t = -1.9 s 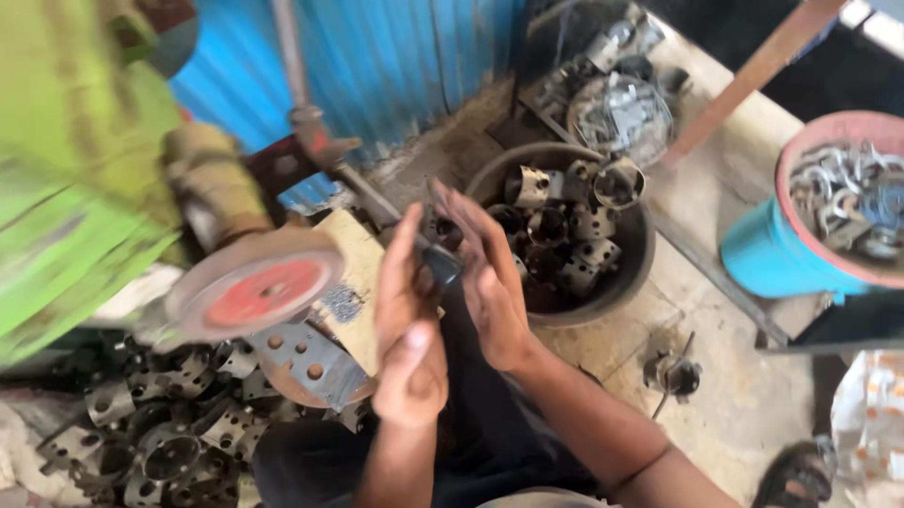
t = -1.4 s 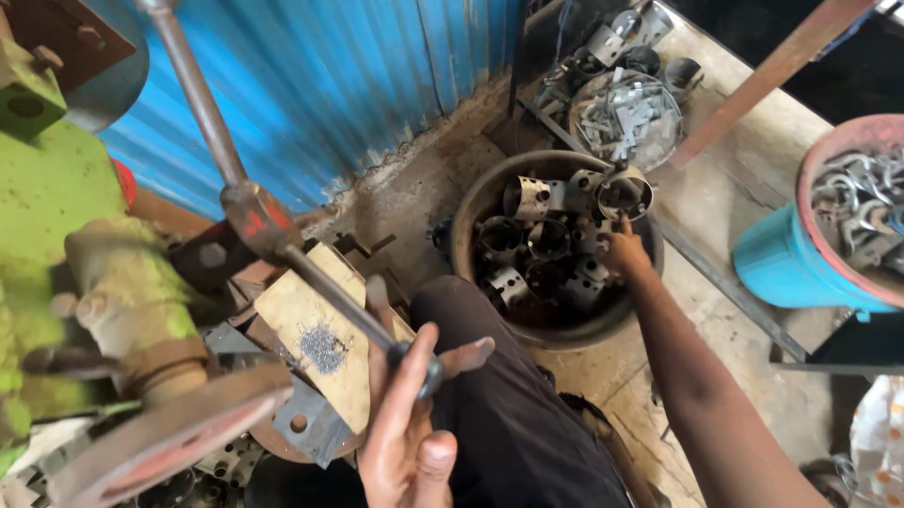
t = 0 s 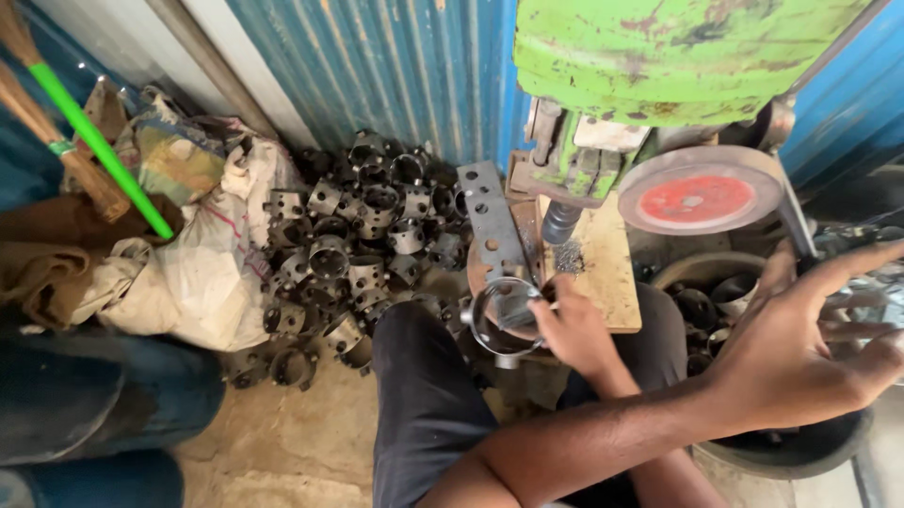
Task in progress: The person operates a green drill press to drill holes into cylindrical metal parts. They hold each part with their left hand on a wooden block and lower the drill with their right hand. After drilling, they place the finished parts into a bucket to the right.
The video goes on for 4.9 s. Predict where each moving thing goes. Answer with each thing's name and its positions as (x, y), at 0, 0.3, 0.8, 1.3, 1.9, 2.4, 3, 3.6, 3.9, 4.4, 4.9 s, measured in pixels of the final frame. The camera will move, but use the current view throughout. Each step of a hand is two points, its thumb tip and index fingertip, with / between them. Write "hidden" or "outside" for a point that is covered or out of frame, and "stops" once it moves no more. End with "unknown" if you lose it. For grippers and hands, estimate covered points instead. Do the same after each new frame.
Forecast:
perforated metal ring with studs: (507, 316) (505, 282) (501, 270) (492, 263) (507, 254) (510, 242) stops
drill press feed lever with black knobs: (773, 141) (766, 135) (751, 137) (744, 142) (760, 132) (778, 140) (770, 145) (767, 142) (763, 125) (762, 114) (768, 116)
left hand: (888, 345)/(885, 265) (890, 349)/(879, 266) (858, 370)/(854, 280) (830, 377)/(824, 282) (543, 290)/(496, 219) (523, 274)/(509, 209) stops
right hand: (534, 300)/(547, 290) (521, 268)/(537, 277) (519, 248)/(530, 261) (793, 256)/(762, 217) (721, 134)/(735, 80) (723, 168)/(792, 43) (728, 177)/(801, 48) (734, 185)/(825, 64) (697, 164)/(782, 96) (700, 134)/(765, 94) (702, 139)/(778, 92)

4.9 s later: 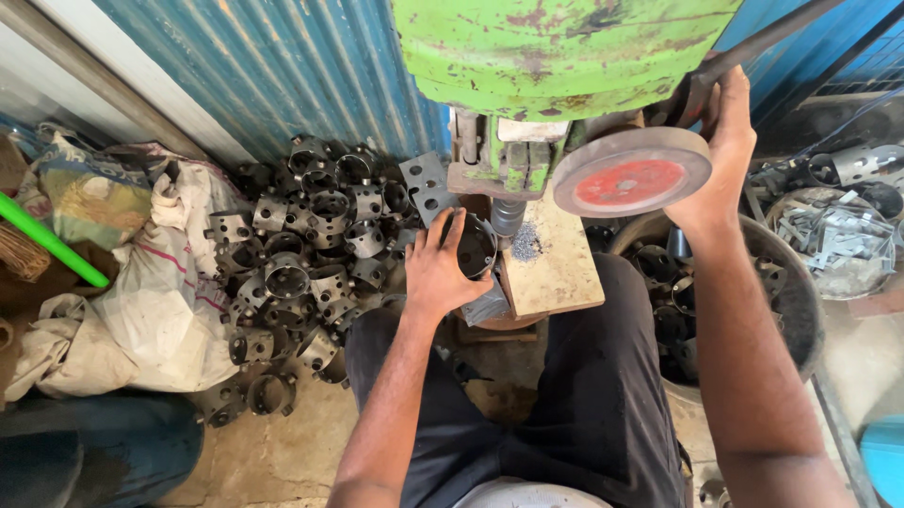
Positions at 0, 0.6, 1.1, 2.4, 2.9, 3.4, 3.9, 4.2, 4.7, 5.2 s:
perforated metal ring with studs: (465, 246) (466, 247) (466, 251) (468, 248) (473, 244) (470, 236) (469, 233) stops
left hand: (483, 274)/(460, 209) (483, 276)/(460, 210) (485, 280)/(462, 212) (491, 277)/(466, 212) (497, 265)/(447, 219) (494, 263)/(464, 202) (491, 260)/(463, 198) stops
right hand: (637, 120)/(702, 66) (633, 124)/(706, 62) (633, 123)/(703, 65) (647, 123)/(703, 77) (667, 140)/(702, 98) (665, 144)/(698, 91) (638, 140)/(690, 81) (643, 142)/(686, 68) (641, 115)/(685, 88) (639, 129)/(686, 80)

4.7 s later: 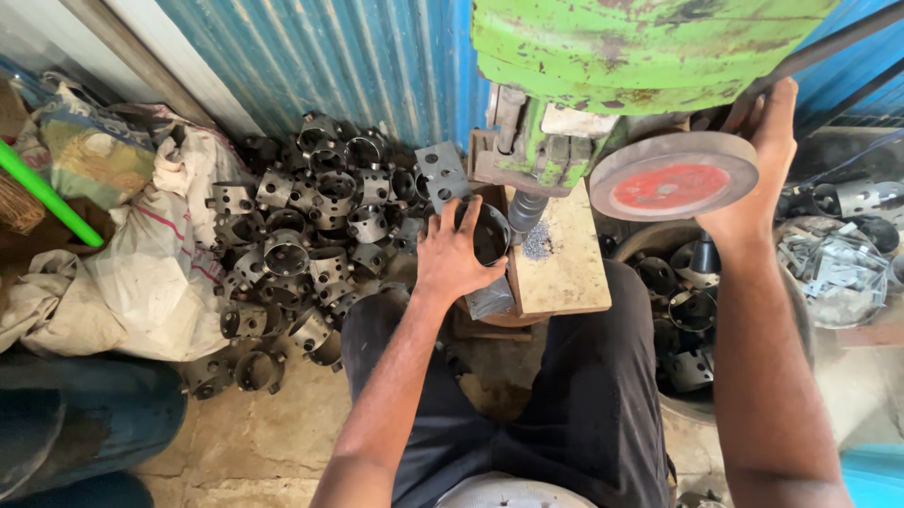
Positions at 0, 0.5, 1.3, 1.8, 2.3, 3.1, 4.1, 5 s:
perforated metal ring with studs: (480, 233) (480, 234) (477, 233) (476, 236) (477, 239) (481, 240) (468, 248) (476, 244)
drill press feed lever with black knobs: (744, 109) (738, 113) (734, 103) (726, 107) stops
left hand: (500, 263)/(476, 198) (501, 263)/(476, 196) (497, 263)/(474, 196) (496, 267)/(474, 200) (496, 268)/(472, 201) (500, 268)/(479, 202) (481, 268)/(437, 206) (498, 269)/(483, 204)
right hand: (685, 131)/(734, 106) (682, 146)/(740, 97) (679, 112)/(730, 97) (668, 128)/(728, 87) (665, 129)/(737, 82) (661, 128)/(744, 79) (692, 150)/(721, 121) (673, 162)/(731, 76)

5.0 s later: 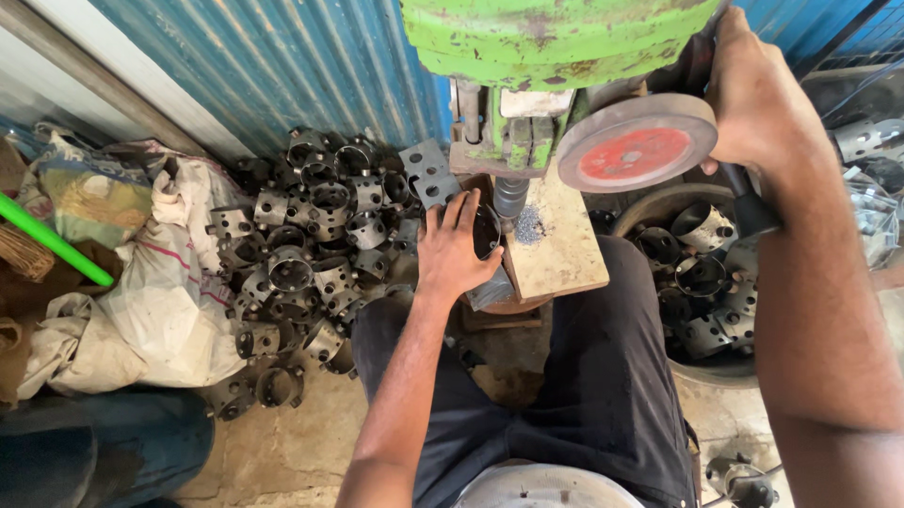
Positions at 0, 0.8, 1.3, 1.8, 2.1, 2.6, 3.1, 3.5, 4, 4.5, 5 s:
left hand: (496, 251)/(474, 190) (496, 248)/(468, 185) (495, 246)/(468, 182) (495, 246)/(468, 183) (496, 246)/(466, 182) (494, 246)/(465, 182) stops
right hand: (652, 120)/(698, 25) (641, 90)/(701, 47) (657, 121)/(691, 6) (641, 110)/(700, 48) (639, 94)/(698, 25) (646, 112)/(697, 26) (664, 66)/(694, 47) (652, 69)/(690, 42) (657, 60)/(695, 29) (657, 71)/(701, 32) (660, 65)/(702, 29)

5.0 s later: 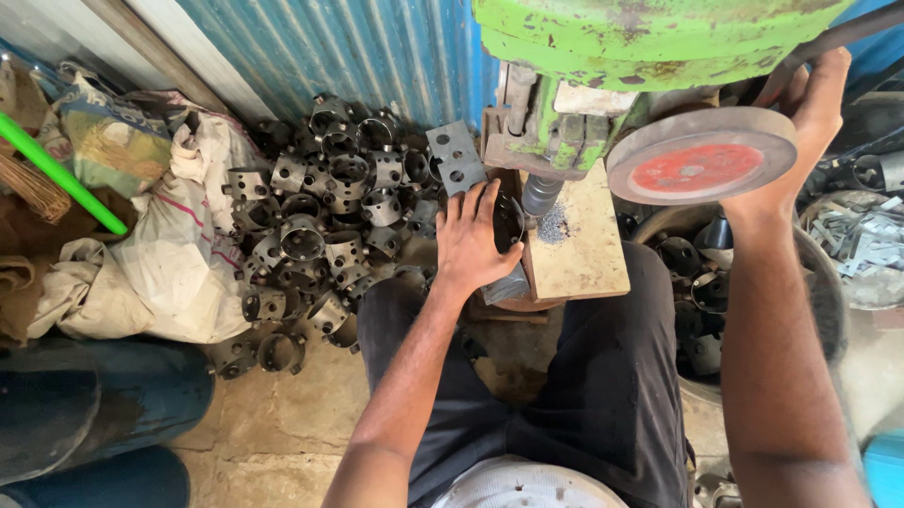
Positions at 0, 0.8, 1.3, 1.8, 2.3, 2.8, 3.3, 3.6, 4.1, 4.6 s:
left hand: (516, 247)/(490, 178) (518, 252)/(500, 187) (525, 248)/(484, 178) (511, 259)/(494, 188) (511, 256)/(493, 186) (510, 255)/(492, 184) (509, 256)/(492, 185) (511, 258)/(492, 185) (510, 254)/(487, 178) (520, 252)/(472, 183)
right hand: (726, 89)/(780, 54) (733, 134)/(779, 65) (755, 127)/(769, 81) (724, 145)/(783, 56) (700, 149)/(784, 59) (706, 111)/(763, 70) (706, 132)/(757, 65) (690, 117)/(776, 43) (719, 82)/(766, 73) (715, 81)/(779, 40)

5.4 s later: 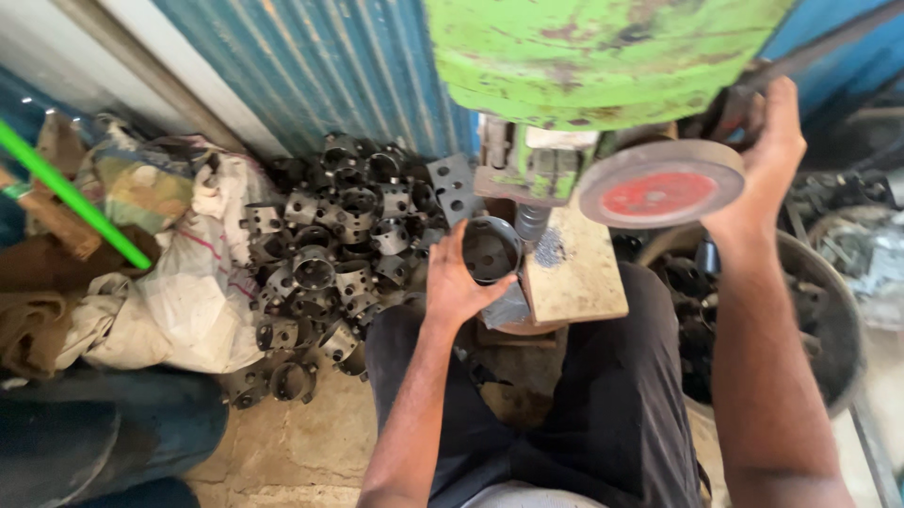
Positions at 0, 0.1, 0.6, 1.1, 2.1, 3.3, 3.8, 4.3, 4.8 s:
perforated metal ring with studs: (489, 251) (488, 250) (491, 248) (483, 247) (481, 248) (296, 232) hidden hidden hidden
drill press feed lever with black knobs: (734, 106) (732, 106) (745, 104) (723, 105) (704, 108) (700, 125) (718, 112) (757, 77) (759, 72)
perforated metal ring with studs: hidden hidden hidden hidden hidden hidden hidden (746, 290) (794, 269)
left hand: (512, 279)/(464, 215) (512, 277)/(462, 213) (518, 271)/(463, 209) (508, 267)/(457, 210) (505, 276)/(454, 211) (352, 230)/(299, 221) (799, 295)/(774, 188) (819, 253)/(787, 167) (847, 241)/(803, 175)
right hand: (687, 113)/(734, 91) (683, 112)/(733, 85) (723, 115)/(786, 71) (680, 121)/(717, 96) (659, 126)/(732, 75) (709, 90)/(686, 89) (705, 97)/(683, 87) (738, 266)/(763, 257) (785, 244)/(818, 245)

